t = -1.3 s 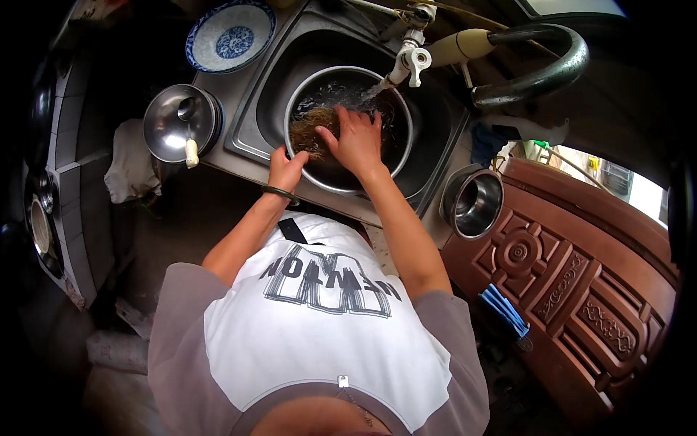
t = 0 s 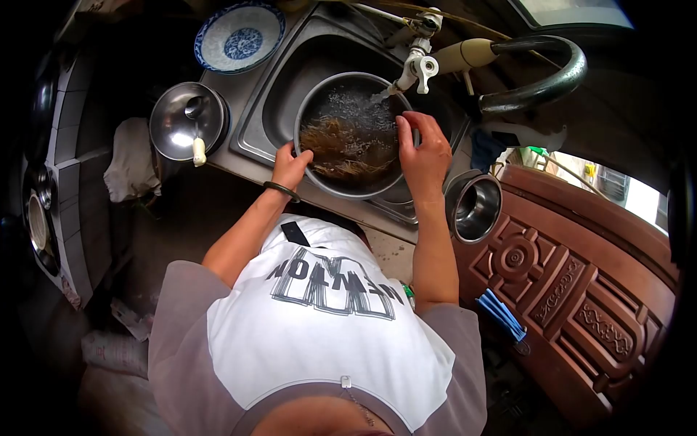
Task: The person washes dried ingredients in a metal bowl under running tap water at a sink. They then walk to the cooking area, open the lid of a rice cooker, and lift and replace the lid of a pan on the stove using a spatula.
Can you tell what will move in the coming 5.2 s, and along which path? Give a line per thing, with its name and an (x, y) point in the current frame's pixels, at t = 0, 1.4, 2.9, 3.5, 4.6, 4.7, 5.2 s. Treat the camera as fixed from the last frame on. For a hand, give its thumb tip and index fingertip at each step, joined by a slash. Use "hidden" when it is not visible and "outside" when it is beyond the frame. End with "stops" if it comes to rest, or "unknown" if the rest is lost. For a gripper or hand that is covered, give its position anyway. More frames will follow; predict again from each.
large metal bowl: (354, 135) (350, 168) (93, 280) (57, 273) (60, 297) stops
bunch of dried brown strands: (340, 149) (339, 184) (97, 289) (61, 283) (64, 304) stops
left hand: (311, 152)/(312, 146) (307, 201)/(305, 201) (105, 306)/(105, 303) (67, 296)/(70, 295) (66, 314)/(68, 314) (66, 313)/(68, 314) (64, 308)/(67, 308)
right hand: (400, 123)/(410, 115) (411, 71)/(435, 63) (98, 274)/(101, 271) (56, 271)/(60, 269) (62, 293)/(65, 292) stops

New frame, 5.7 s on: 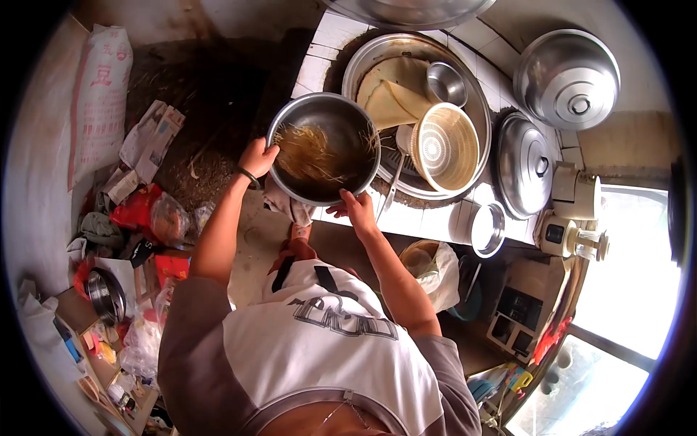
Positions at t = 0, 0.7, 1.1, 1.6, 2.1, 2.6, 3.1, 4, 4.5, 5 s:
large metal bowl: (323, 149) (321, 147) (322, 148) (318, 136) (309, 128) (308, 129) (308, 129) hidden hidden hidden
bunch of dried brown strands: (306, 153) (303, 150) (304, 149) (299, 140) (293, 133) (296, 134) (296, 134) hidden hidden hidden
left hand: (275, 147)/(268, 154) (282, 152)/(268, 154) (284, 158)/(271, 163) (272, 148)/(265, 151) (268, 142)/(264, 148) (258, 163)/(246, 153) (375, 344)/(385, 329) (399, 420)/(404, 418) outside outside
right hand: (343, 190)/(337, 191) (340, 185)/(343, 183) (336, 187)/(338, 188) (331, 181)/(326, 178) (327, 164)/(326, 164) (327, 219)/(329, 221) (379, 355)/(383, 351) outside (316, 419)/(312, 416) outside

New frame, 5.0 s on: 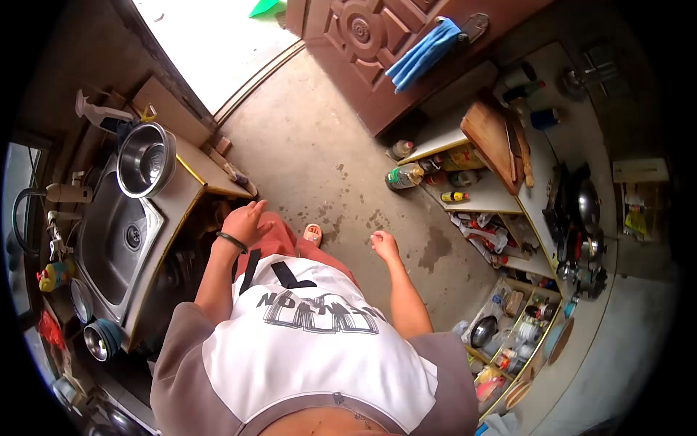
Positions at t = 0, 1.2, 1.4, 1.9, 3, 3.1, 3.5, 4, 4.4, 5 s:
left hand: (271, 225)/(264, 205) outside/(211, 2) outside outside (467, 175)/(471, 181) (489, 206)/(492, 211) (531, 279)/(532, 282) (559, 285)/(558, 283) (566, 274)/(566, 273) (579, 273)/(580, 271)
right hand: (371, 237)/(373, 235) (327, 27)/(331, 30) outside (292, 18)/(299, 21) (360, 233)/(351, 237) (362, 245)/(353, 248) (419, 312)/(413, 316) (548, 308)/(547, 309) (565, 305)/(563, 306) (601, 277)/(601, 278)

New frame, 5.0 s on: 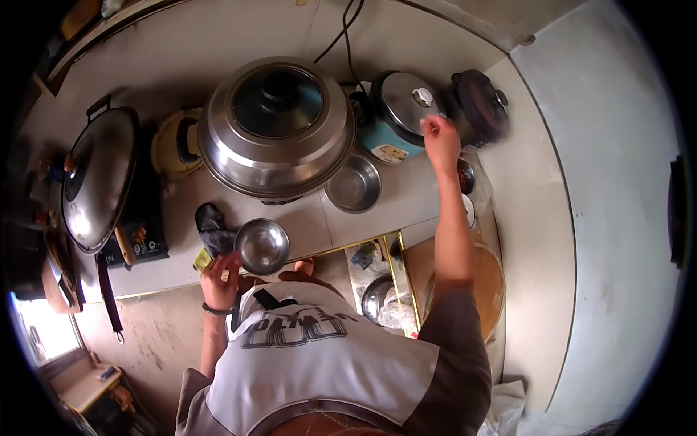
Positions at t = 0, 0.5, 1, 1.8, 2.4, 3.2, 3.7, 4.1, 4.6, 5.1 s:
yellow enamel pot lid: (178, 143) (178, 143) (182, 140) (208, 238) (198, 238) stops
domed steel wok lid with wooden knob: (96, 178) (96, 178) (96, 178) (96, 178) (96, 178) (73, 186) (60, 191) (64, 203) (86, 185) (75, 189)
metal spatula with wooden handle: (123, 245) (123, 245) (123, 245) (123, 245) (118, 239) (145, 211) (169, 190) (172, 174) (186, 180) (193, 197)
left hand: (234, 262)/(236, 255) (188, 197)/(183, 193) (180, 137)/(177, 139) (197, 242)/(193, 240) (96, 278)/(94, 270) unknown
right hand: (423, 121)/(428, 118) (413, 110)/(412, 105) (392, 190)/(391, 185) (241, 240)/(233, 235) (120, 257)/(120, 224) unknown

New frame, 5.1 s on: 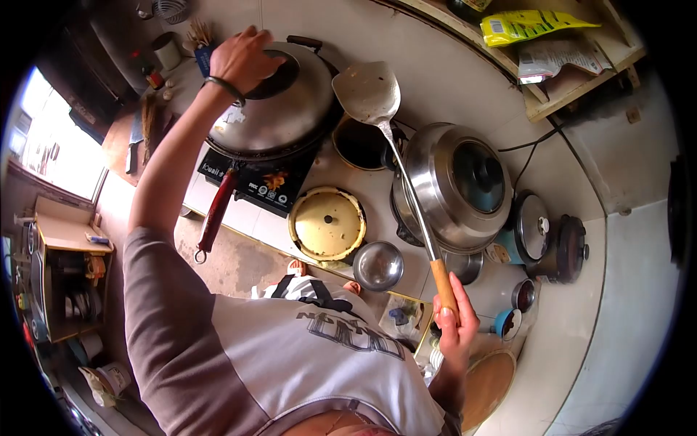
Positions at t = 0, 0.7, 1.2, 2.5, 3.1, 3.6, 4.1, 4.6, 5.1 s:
metal spatula with wooden handle: (419, 213) (391, 228) (404, 221) (381, 202) (384, 198) (387, 194) (384, 198) (379, 236) (411, 373)
left hand: (278, 56)/(267, 42) (326, 109)/(328, 103) (270, 168)/(272, 162) (236, 285)/(231, 284) (242, 285)/(236, 284) (246, 287)/(239, 286) (247, 285)/(240, 284) (253, 292)/(246, 289) (316, 337)/(311, 330)
right hand: (445, 309)/(453, 275) (442, 320)/(443, 289) (451, 313)/(454, 283) (385, 250)/(388, 226) (397, 248)/(399, 229) (397, 250)/(400, 230) (394, 251)/(397, 230) (408, 309)/(410, 286) outside/(434, 430)

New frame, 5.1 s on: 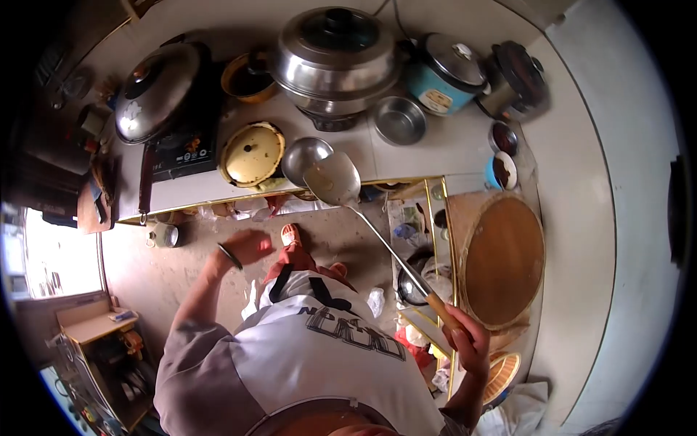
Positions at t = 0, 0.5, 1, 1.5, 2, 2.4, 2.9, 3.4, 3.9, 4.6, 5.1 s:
metal spatula with wooden handle: (392, 251) (457, 309) (500, 279) (543, 103) (536, 80) (531, 59) (524, 58) (511, 70) (511, 70) (513, 73) (505, 124)
round steel rice cooker lid: (454, 60) (454, 60) (456, 61) outside outside outside outside outside outside (459, 3) (471, 23)
left hand: (272, 251)/(266, 249) (456, 81)/(450, 67) (472, 55)/(464, 47) outside outside outside outside outside outside outside (473, 1)/(464, 2)
right hand: (455, 330)/(450, 308) (480, 399)/(483, 381) (521, 371)/(520, 354) (579, 173)/(575, 151) (572, 139)/(569, 119) (556, 115)/(552, 89) (541, 125)/(542, 92) (529, 142)/(527, 108) (527, 141)/(526, 108) (525, 132)/(527, 107) (532, 190)/(526, 179)

